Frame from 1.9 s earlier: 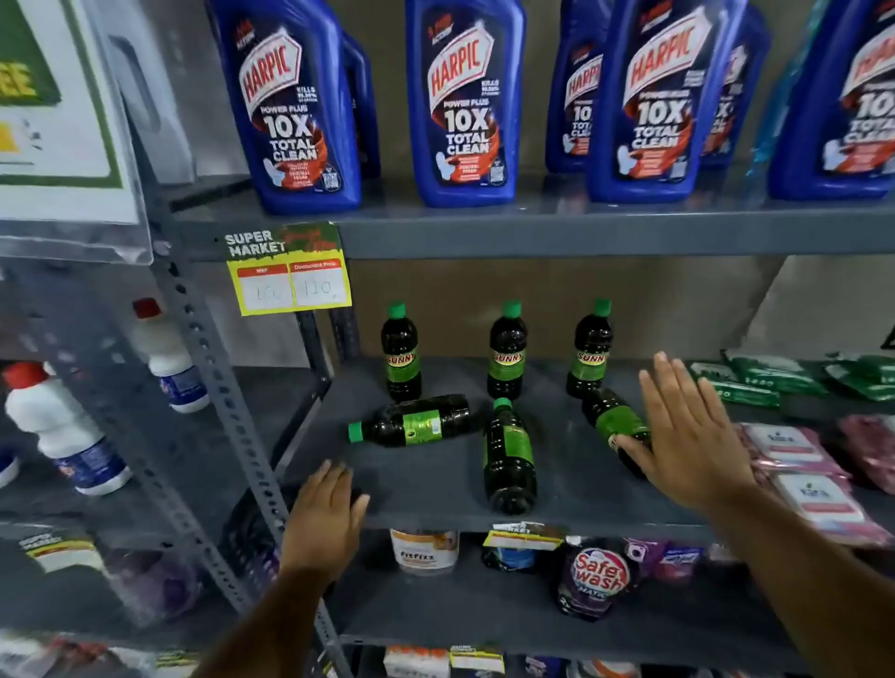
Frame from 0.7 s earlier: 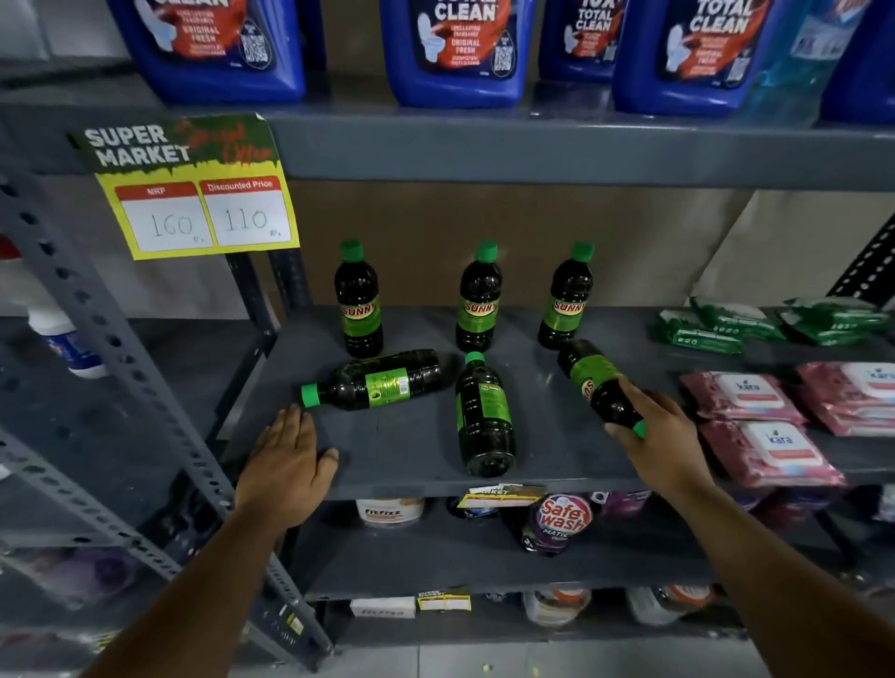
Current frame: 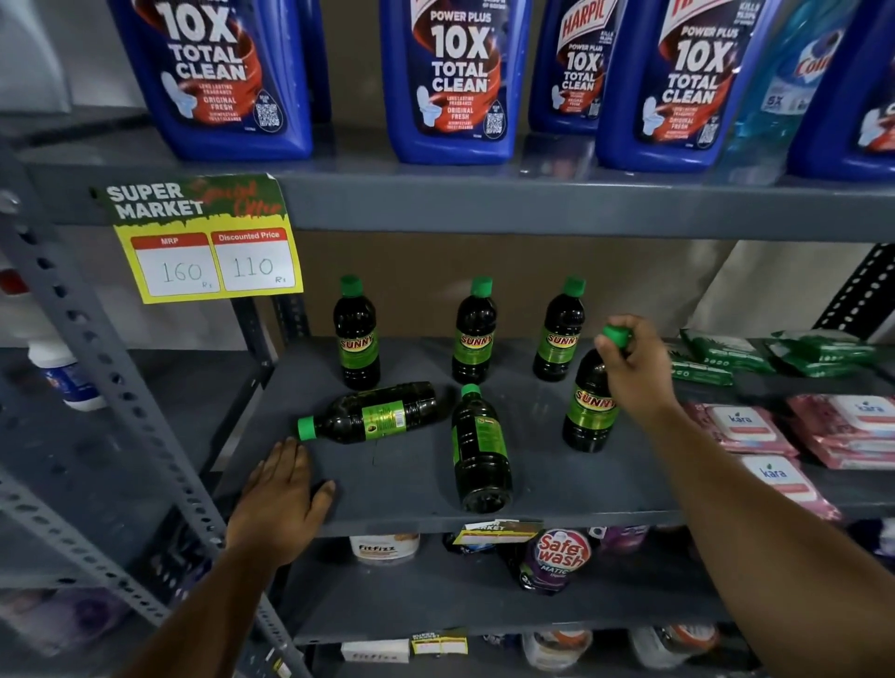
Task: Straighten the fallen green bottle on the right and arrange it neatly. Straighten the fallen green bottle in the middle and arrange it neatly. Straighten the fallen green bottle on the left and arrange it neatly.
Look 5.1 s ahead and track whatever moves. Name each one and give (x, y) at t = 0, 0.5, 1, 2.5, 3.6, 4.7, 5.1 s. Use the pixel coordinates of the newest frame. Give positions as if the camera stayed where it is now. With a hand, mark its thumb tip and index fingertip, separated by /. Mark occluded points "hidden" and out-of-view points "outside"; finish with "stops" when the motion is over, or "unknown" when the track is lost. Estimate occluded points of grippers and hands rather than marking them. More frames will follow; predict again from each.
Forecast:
dark Sunny bottle with green cap: (480, 449) (480, 449) (477, 444) (498, 389) stops
dark Sunny bottle with green cap: (376, 415) (376, 415) (376, 415) (376, 415) (376, 415) (358, 393) (359, 392)
right hand: (598, 339)/(608, 323) (587, 348)/(592, 319) (439, 439)/(493, 416) (470, 432)/(505, 396) (386, 484)/(387, 430) (353, 434)/(366, 392) (357, 432)/(371, 387)

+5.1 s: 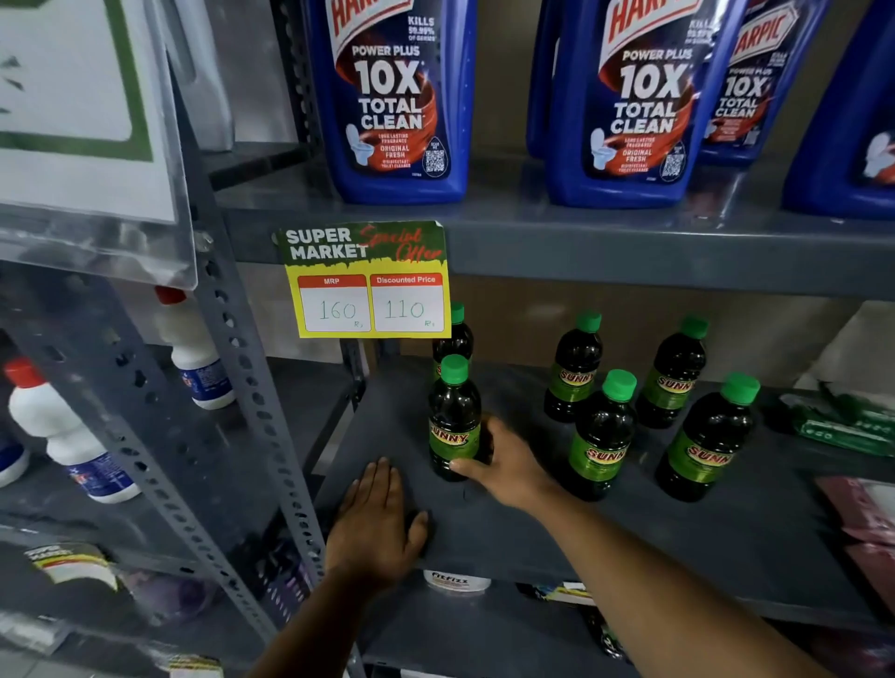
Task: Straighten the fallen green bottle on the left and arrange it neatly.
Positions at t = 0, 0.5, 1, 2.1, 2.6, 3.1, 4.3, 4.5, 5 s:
dark Sunny bottle with green cap: (708, 442) (708, 442) (708, 442) (709, 437) (718, 462) (748, 511) stops
dark Sunny bottle with green cap: (600, 439) (600, 439) (601, 438) (595, 481) stops
right hand: (451, 463)/(465, 416) (451, 466)/(467, 413) (579, 487)/(628, 453) (665, 471)/(717, 447) (677, 506)/(714, 474) (678, 568)/(763, 541) (556, 541)/(614, 491) (463, 531)/(480, 468) (438, 460)/(460, 412)

